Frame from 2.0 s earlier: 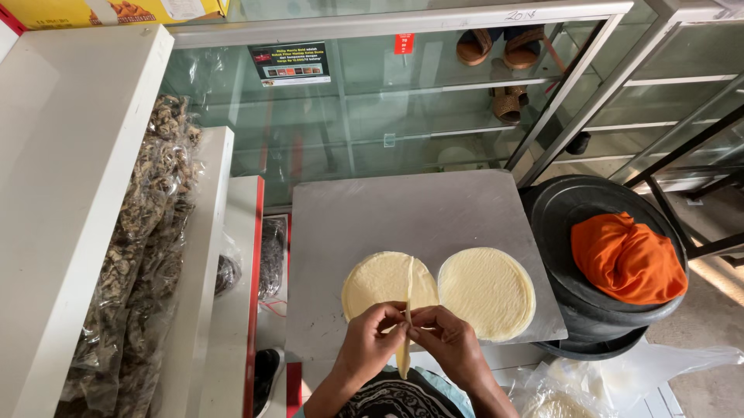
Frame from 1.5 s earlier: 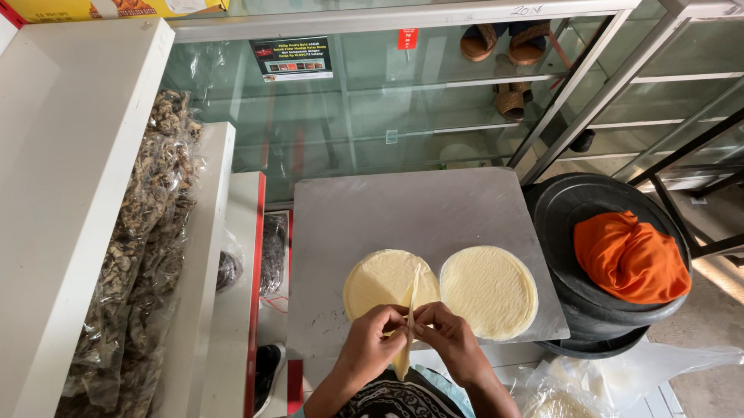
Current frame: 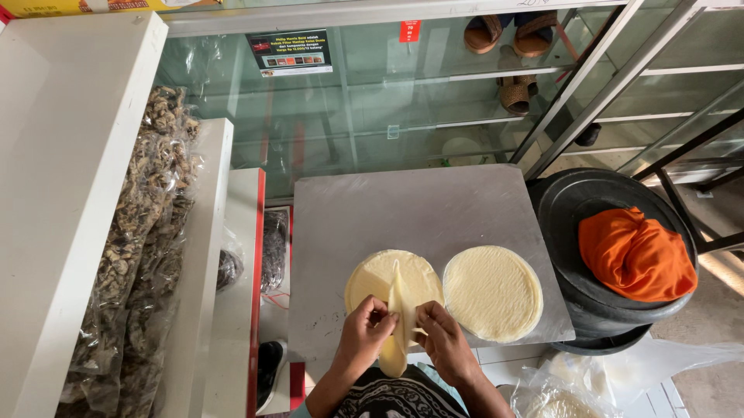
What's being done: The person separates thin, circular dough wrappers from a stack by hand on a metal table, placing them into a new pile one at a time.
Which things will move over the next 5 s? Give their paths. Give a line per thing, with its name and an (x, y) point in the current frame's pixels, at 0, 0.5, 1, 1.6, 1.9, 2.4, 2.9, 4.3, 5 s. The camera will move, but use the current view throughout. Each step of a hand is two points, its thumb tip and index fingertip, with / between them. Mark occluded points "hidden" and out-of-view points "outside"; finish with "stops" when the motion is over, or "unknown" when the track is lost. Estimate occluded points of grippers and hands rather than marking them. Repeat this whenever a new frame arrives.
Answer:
bunch of round dough wrappers: (393, 319) (390, 304) (375, 297) (363, 294) (379, 296) (415, 308) (420, 307) (403, 313) (415, 317)
thin round dough wrapper: (407, 313) (424, 304) (449, 295) (549, 309) (531, 249) (494, 291) stops
left hand: (396, 315)/(390, 318) (379, 305)/(372, 309) (339, 290)/(336, 293) (324, 285)/(318, 286) (374, 295)/(380, 289) (405, 303)/(409, 304) (410, 324)/(414, 316) (396, 316)/(391, 316) (408, 317)/(405, 321)
right hand: (423, 313)/(414, 318) (435, 300)/(435, 301) (483, 289)/(477, 287) (594, 293)/(590, 290) (507, 284)/(506, 279) (429, 301)/(426, 288) (423, 314)/(428, 289) (461, 302)/(457, 304) (436, 305)/(433, 309)

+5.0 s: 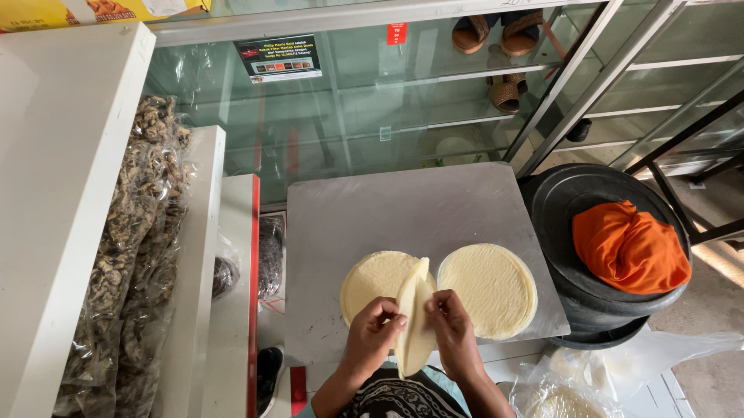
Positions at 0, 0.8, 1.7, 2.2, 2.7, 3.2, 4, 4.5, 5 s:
bunch of round dough wrappers: (409, 316) (390, 306) (383, 309) (332, 313) (340, 314) (378, 325) (354, 323) (361, 323) (382, 320)
thin round dough wrapper: (423, 318) (447, 312) (473, 310) (595, 287) (490, 287) (488, 286) (488, 286) hidden hidden
thin round dough wrapper: hidden hidden hidden hidden hidden hidden (464, 315) (487, 287) (485, 289)
left hand: (403, 317)/(400, 321) (367, 290)/(371, 293) (349, 292)/(350, 296) (311, 287)/(313, 290) (331, 295)/(333, 298) (384, 305)/(386, 306) (349, 306)/(341, 295) (354, 311)/(355, 311) (381, 306)/(383, 309)
right hand: (431, 304)/(427, 308) (452, 292)/(447, 296) (510, 292)/(507, 295) (597, 269)/(596, 270) (459, 295)/(463, 290) (419, 314)/(424, 295) (495, 283)/(482, 285) (469, 290)/(465, 278) (472, 293)/(479, 279)

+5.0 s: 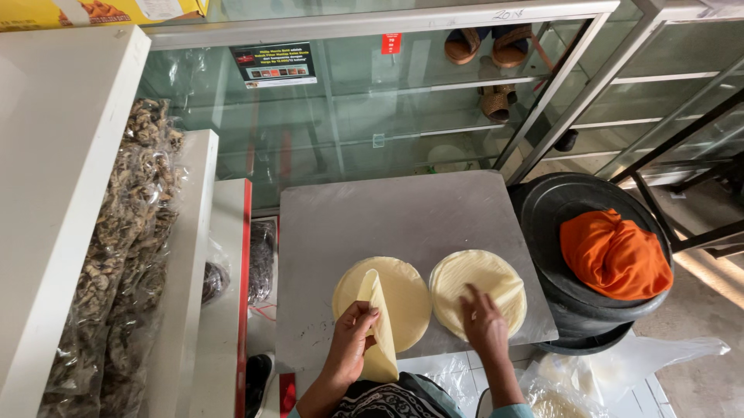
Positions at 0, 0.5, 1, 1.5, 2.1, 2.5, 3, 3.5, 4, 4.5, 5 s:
bunch of round dough wrappers: (375, 325) (376, 325) (385, 320) (398, 321) (401, 322) (402, 324) (403, 320) stops
left hand: (375, 311)/(377, 315) (373, 310)/(374, 312) (382, 303)/(384, 306) (399, 320)/(404, 317) (400, 329)/(401, 326) (408, 334)/(404, 334) (399, 328)/(401, 327) (406, 323)/(398, 319) (400, 325)/(399, 321) (401, 332)/(398, 329) (402, 336)/(398, 334)
right hand: (465, 299)/(472, 285) (504, 275)/(518, 273) (446, 305)/(447, 295) (410, 329)/(410, 318) (410, 331)/(408, 324) (415, 329)/(411, 328) (418, 323)/(411, 326) (408, 327)/(407, 330) (413, 325)/(410, 328) (410, 331)/(411, 328) (412, 336)/(411, 334)

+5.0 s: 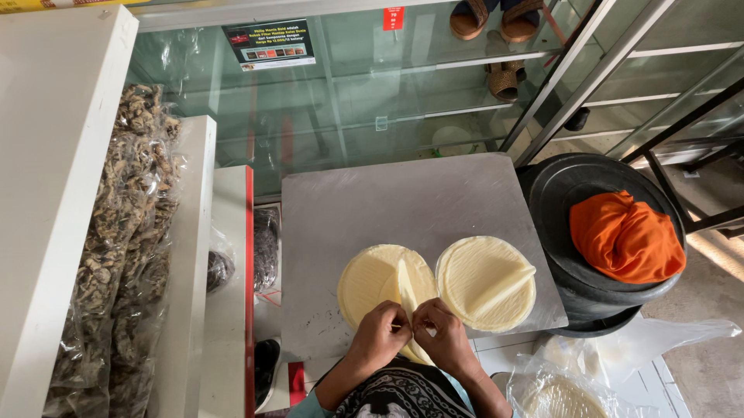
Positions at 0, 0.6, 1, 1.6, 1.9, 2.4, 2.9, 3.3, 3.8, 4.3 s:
left hand: (408, 327)/(404, 324) (414, 323)/(409, 319) (416, 325)/(414, 321) (414, 326)/(412, 324) (414, 325)/(412, 324) (418, 331)/(414, 327) (413, 325)/(409, 325) (414, 323)/(408, 322) (414, 311)/(405, 317) (414, 315)/(400, 320)
right hand: (418, 327)/(418, 324) (423, 328)/(418, 324) (427, 327)/(423, 321) (423, 330)/(424, 324) (422, 328)/(424, 324) (425, 330)/(424, 325) (430, 322)/(430, 320) (421, 321)/(422, 317) (416, 319)/(416, 312) (420, 303)/(417, 303)

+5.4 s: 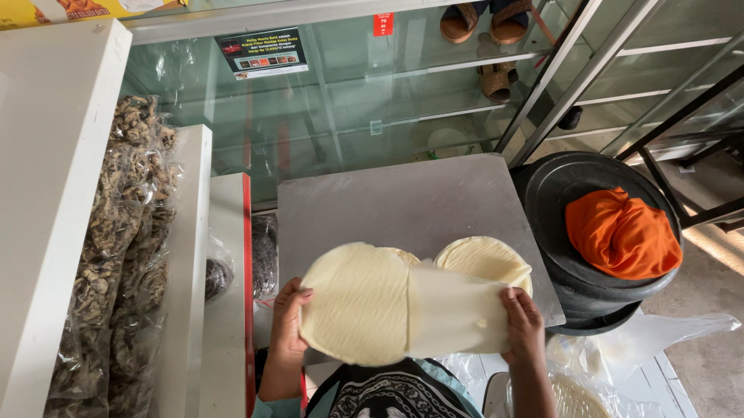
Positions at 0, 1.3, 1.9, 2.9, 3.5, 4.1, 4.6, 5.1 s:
bunch of round dough wrappers: (356, 304) (390, 319) (389, 299) (332, 301) (365, 316) (396, 308) stops
thin round dough wrapper: (459, 311) (483, 283) (483, 283) (483, 283) hidden hidden hidden hidden
thin round dough wrapper: hidden hidden (424, 298) (527, 314) (484, 287) stops
left hand: (309, 294)/(303, 296) (379, 300)/(388, 317) (395, 308)/(380, 302) (293, 286)/(296, 287) (355, 302)/(355, 303) (395, 302)/(404, 301) (402, 315)/(404, 315) (403, 316)/(406, 316)
right hand: (510, 290)/(500, 292) (426, 305)/(426, 290) (442, 298)/(435, 300) (581, 297)/(575, 292) (461, 301)/(459, 292) (414, 316)/(412, 306) stops

